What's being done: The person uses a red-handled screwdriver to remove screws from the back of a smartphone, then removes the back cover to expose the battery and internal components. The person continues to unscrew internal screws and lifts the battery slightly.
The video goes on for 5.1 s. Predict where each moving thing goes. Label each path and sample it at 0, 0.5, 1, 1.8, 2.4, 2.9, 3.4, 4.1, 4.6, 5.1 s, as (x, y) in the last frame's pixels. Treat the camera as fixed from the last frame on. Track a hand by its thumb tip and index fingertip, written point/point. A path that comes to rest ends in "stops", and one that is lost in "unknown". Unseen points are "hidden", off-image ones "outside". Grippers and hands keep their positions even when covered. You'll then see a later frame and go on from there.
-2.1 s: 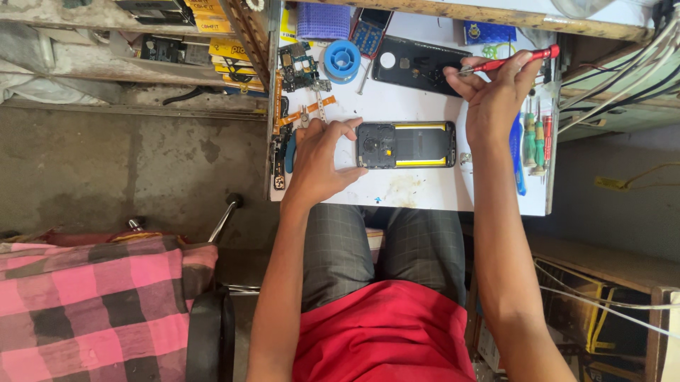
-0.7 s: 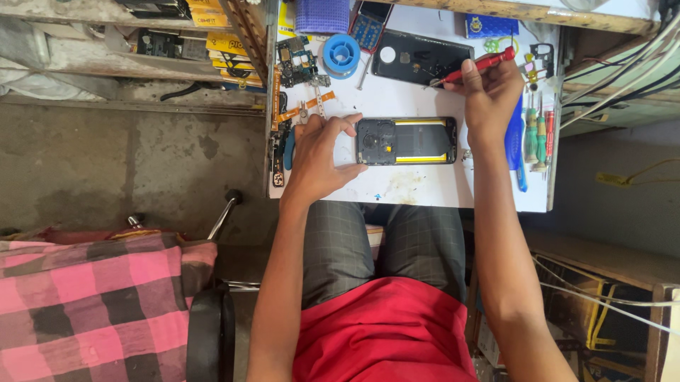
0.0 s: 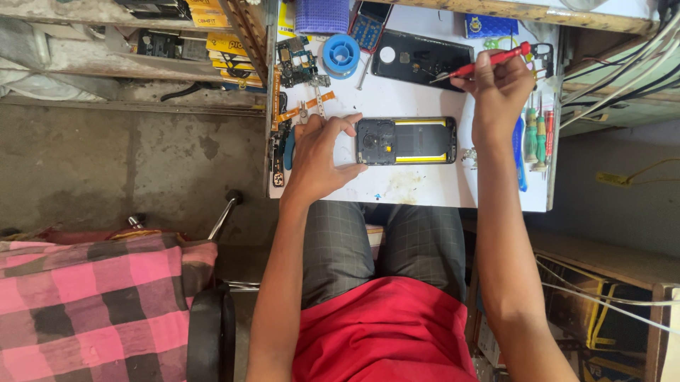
red-handled screwdriver: (481, 65) (518, 50) (522, 52) (520, 106) (479, 165) (477, 145) (473, 146) (473, 147) (482, 133) (482, 133)
left hand: (363, 169)/(350, 135) (362, 169)/(351, 134) (362, 171)/(350, 135) (364, 168)/(349, 135) (448, 351)/(404, 346) outside unknown
right hand: (482, 54)/(479, 61) (534, 41)/(542, 25) (541, 44)/(539, 31) (518, 101)/(516, 102) (468, 171)/(479, 169) (459, 151)/(469, 152) (455, 161)/(463, 168) (445, 159)/(463, 138) (424, 163)/(468, 116) (427, 173)/(466, 129)

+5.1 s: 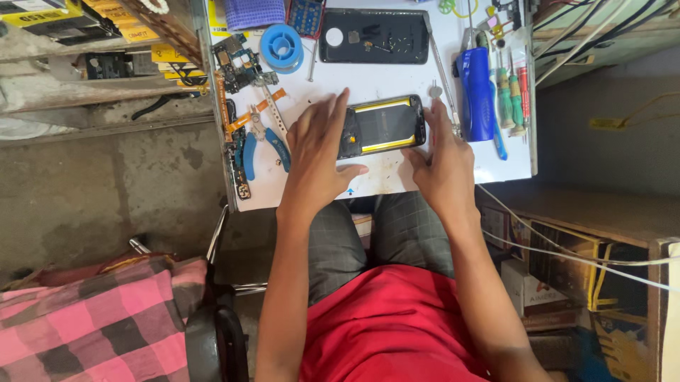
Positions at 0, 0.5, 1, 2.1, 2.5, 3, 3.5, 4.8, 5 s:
opened smartphone with yellow-edged battery: (377, 126) (374, 125) (367, 136) (384, 147) (386, 145) (386, 143) (387, 142) (348, 140) (347, 139)
black inner phone cover plate: (371, 127) (369, 127) (362, 140) (381, 154) (383, 153) (383, 150) (382, 148) (344, 133) (343, 132)
left hand: (363, 171)/(343, 95) (362, 160)/(352, 103) (365, 155)/(346, 130) outside outside unknown
right hand: (408, 152)/(441, 99) (405, 151)/(435, 106) (407, 142)/(427, 104) (409, 126)/(405, 123) (414, 122)/(408, 120) (415, 120)/(409, 118) (420, 122)/(425, 108) (371, 172)/(381, 151) (372, 173)/(384, 152)

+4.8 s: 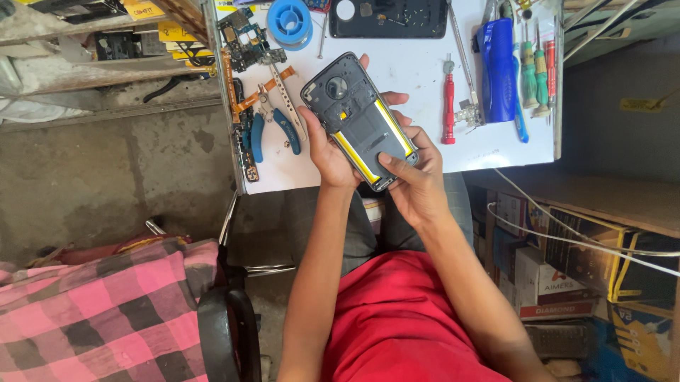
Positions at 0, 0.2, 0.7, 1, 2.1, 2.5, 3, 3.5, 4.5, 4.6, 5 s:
black inner phone cover plate: (355, 115) (354, 113) (348, 112) (352, 114) (365, 112) (367, 112) (369, 112) (370, 112) (371, 114) (370, 113) (380, 156)
left hand: (292, 111)/(362, 62) (292, 111)/(360, 61) (291, 108)/(357, 62) (300, 103)/(367, 68) (317, 112)/(381, 86) (320, 121)/(384, 88) (324, 115)/(387, 92) (325, 108)/(389, 96) (336, 94)/(386, 82) stops
right hand: (383, 155)/(393, 133) (384, 157)/(396, 135) (379, 162)/(398, 130) (372, 155)/(387, 120) (356, 135)/(363, 71) (360, 137)/(358, 66) (363, 133)/(350, 65) (368, 127)/(352, 65) (367, 121)/(345, 77) (365, 120)/(344, 75) (364, 113)/(356, 83)

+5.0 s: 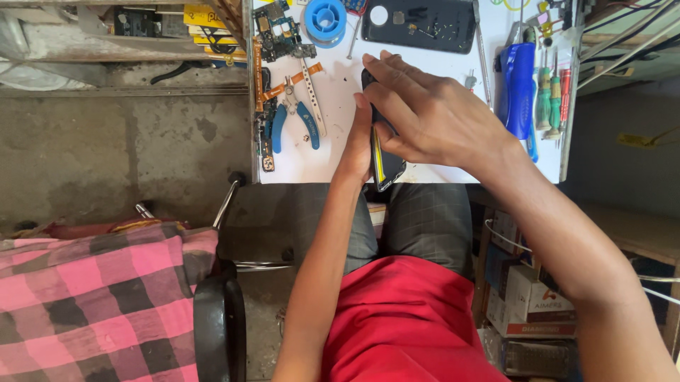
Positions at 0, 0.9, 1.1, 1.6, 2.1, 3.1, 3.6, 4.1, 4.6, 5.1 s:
opened smartphone with yellow-edged battery: (381, 129) (379, 130) (378, 131) (378, 130) (383, 126) (390, 127) (391, 126) (393, 128) (376, 115) (371, 107)
black inner phone cover plate: (390, 161) (388, 155) (387, 156) (391, 165) (390, 121) (398, 123) (399, 126) (405, 118) (409, 105) (426, 93)
left hand: (354, 96)/(396, 88) (338, 102)/(393, 87) (337, 98)/(395, 90) (352, 90)/(391, 84) (368, 93)/(391, 85) (392, 121)/(392, 74) (393, 122)/(394, 78) (390, 118)/(399, 93) (354, 95)/(392, 87) (333, 90)/(377, 79)
right hand: (383, 117)/(379, 88) (377, 123)/(370, 81) (378, 122)/(363, 82) (376, 116)/(367, 86) (390, 114)/(380, 83) (389, 99)/(392, 49) (390, 100)/(393, 52) (401, 94)/(392, 52) (413, 64)/(403, 36) (455, 51)/(442, 30)

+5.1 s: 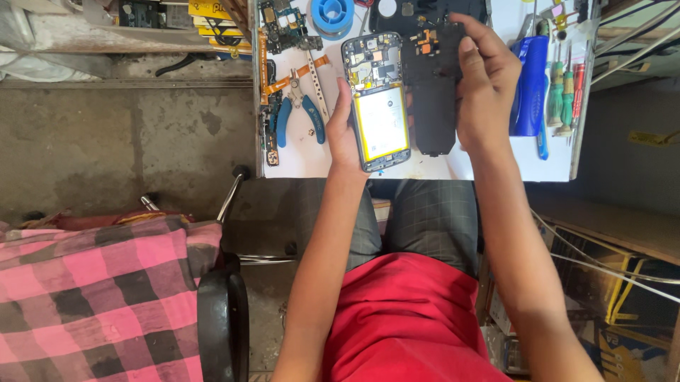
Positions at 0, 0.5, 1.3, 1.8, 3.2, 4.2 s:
black inner phone cover plate: (433, 87) (425, 94) (428, 92) (436, 87) (480, 78) (487, 78)
left hand: (339, 84)/(384, 73) (338, 87)/(371, 70) (339, 88)/(374, 70) (340, 85)/(387, 61) (339, 86)/(391, 60) (341, 87)/(395, 62)
right hand: (465, 44)/(452, 22) (460, 53)/(452, 31) (441, 79)/(459, 45) (452, 76)/(462, 56) (537, 51)/(483, 24) (507, 51)/(512, 46)

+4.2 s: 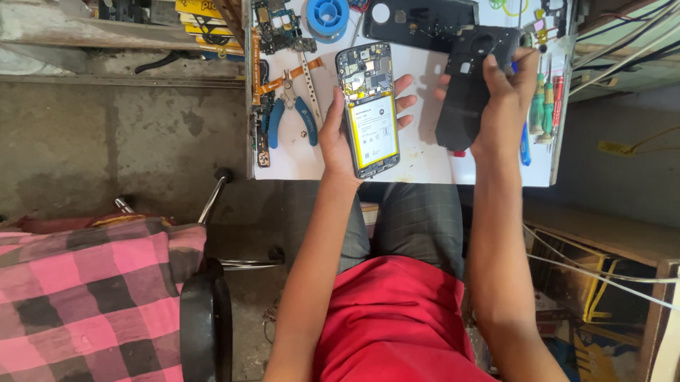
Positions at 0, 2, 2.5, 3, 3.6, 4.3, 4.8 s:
black inner phone cover plate: (473, 87) (443, 38) stops

